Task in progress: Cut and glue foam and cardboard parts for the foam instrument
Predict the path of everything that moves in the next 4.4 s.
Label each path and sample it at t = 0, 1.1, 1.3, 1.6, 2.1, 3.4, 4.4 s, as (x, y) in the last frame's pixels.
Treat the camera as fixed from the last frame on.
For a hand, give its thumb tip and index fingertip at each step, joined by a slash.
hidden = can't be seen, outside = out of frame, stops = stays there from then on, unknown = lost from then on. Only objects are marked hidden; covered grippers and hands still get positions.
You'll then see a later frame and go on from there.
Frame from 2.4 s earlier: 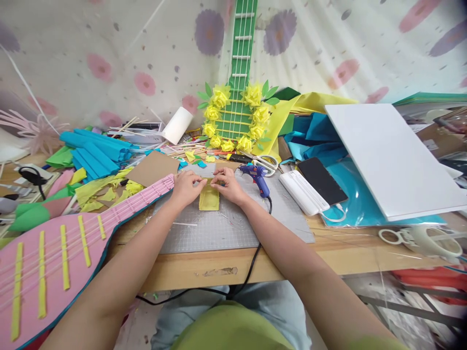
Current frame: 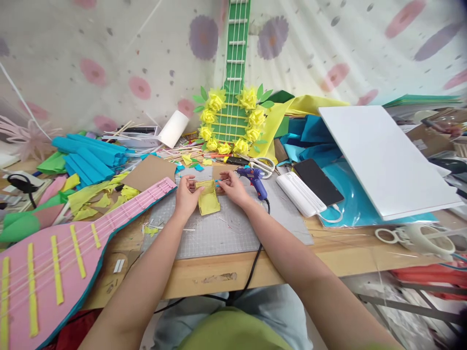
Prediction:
blue hot glue gun: (255, 180) (255, 180) (255, 180) (255, 180) (255, 180) (249, 172) (223, 191)
right hand: (219, 181)/(220, 176) (210, 189)/(215, 176) (209, 189)/(214, 177) (208, 189)/(214, 177) (209, 189)/(216, 176) (240, 180)/(241, 178) (220, 198)/(219, 188)

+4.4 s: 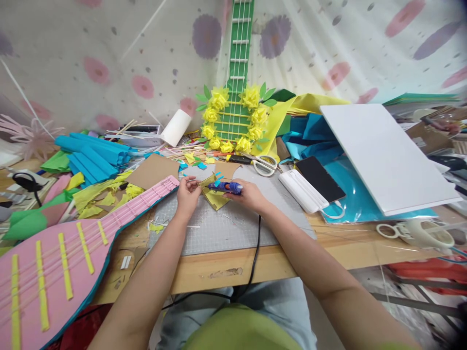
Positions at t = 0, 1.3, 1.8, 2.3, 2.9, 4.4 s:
blue hot glue gun: (228, 188) (238, 180) (254, 168) (257, 173) stops
right hand: (224, 195)/(223, 186) (233, 189)/(235, 183) (249, 173)/(257, 171) (223, 180)/(222, 177) (219, 179)/(221, 180) (218, 179)/(220, 181)

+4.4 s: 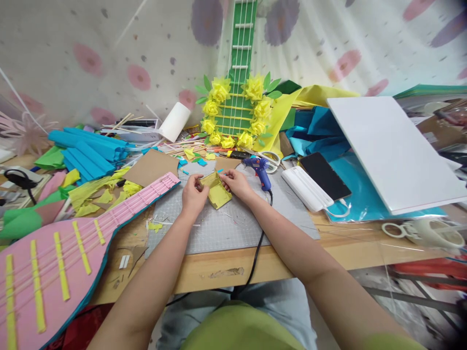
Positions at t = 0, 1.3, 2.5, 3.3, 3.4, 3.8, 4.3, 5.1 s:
left hand: (206, 188)/(203, 177) (208, 187)/(203, 178) (208, 186)/(201, 177) (207, 186)/(197, 177) (207, 186)/(196, 177) (203, 183)/(189, 175) stops
right hand: (219, 176)/(221, 178) (216, 181)/(223, 169) (216, 181)/(223, 169) (215, 181)/(222, 169) (215, 181)/(223, 168) (225, 167)/(228, 174) (222, 166)/(227, 178) (222, 175)/(224, 178)

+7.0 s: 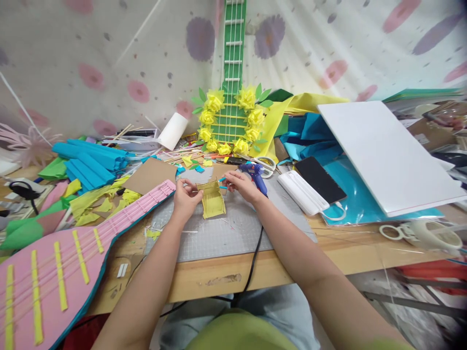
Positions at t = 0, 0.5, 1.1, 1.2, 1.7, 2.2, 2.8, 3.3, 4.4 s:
left hand: (203, 192)/(189, 185) (198, 191)/(185, 185) (197, 191)/(184, 186) (198, 190)/(183, 186) (199, 191)/(185, 186) (200, 192)/(186, 186) (200, 191)/(186, 186) (202, 191)/(189, 186) (178, 179)/(177, 187)
right hand: (225, 175)/(225, 182) (221, 183)/(221, 182) (218, 182)/(220, 176) (218, 182)/(220, 177) (223, 176)/(223, 177) (223, 176)/(223, 181) (220, 179)/(220, 184) (208, 189)/(220, 178) (203, 190)/(199, 179)

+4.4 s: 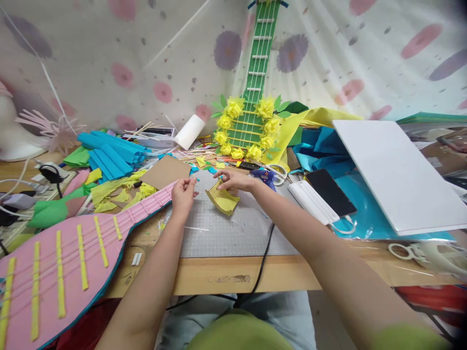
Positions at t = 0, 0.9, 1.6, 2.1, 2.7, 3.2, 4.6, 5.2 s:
yellow foam-covered cardboard piece: (223, 198) (210, 194) (210, 194) (216, 193) (208, 180) stops
right hand: (219, 190)/(214, 179) (197, 183)/(198, 181) (205, 176)/(202, 174) (216, 166)/(218, 169) (221, 184)/(223, 189) (217, 194)/(216, 196) stops

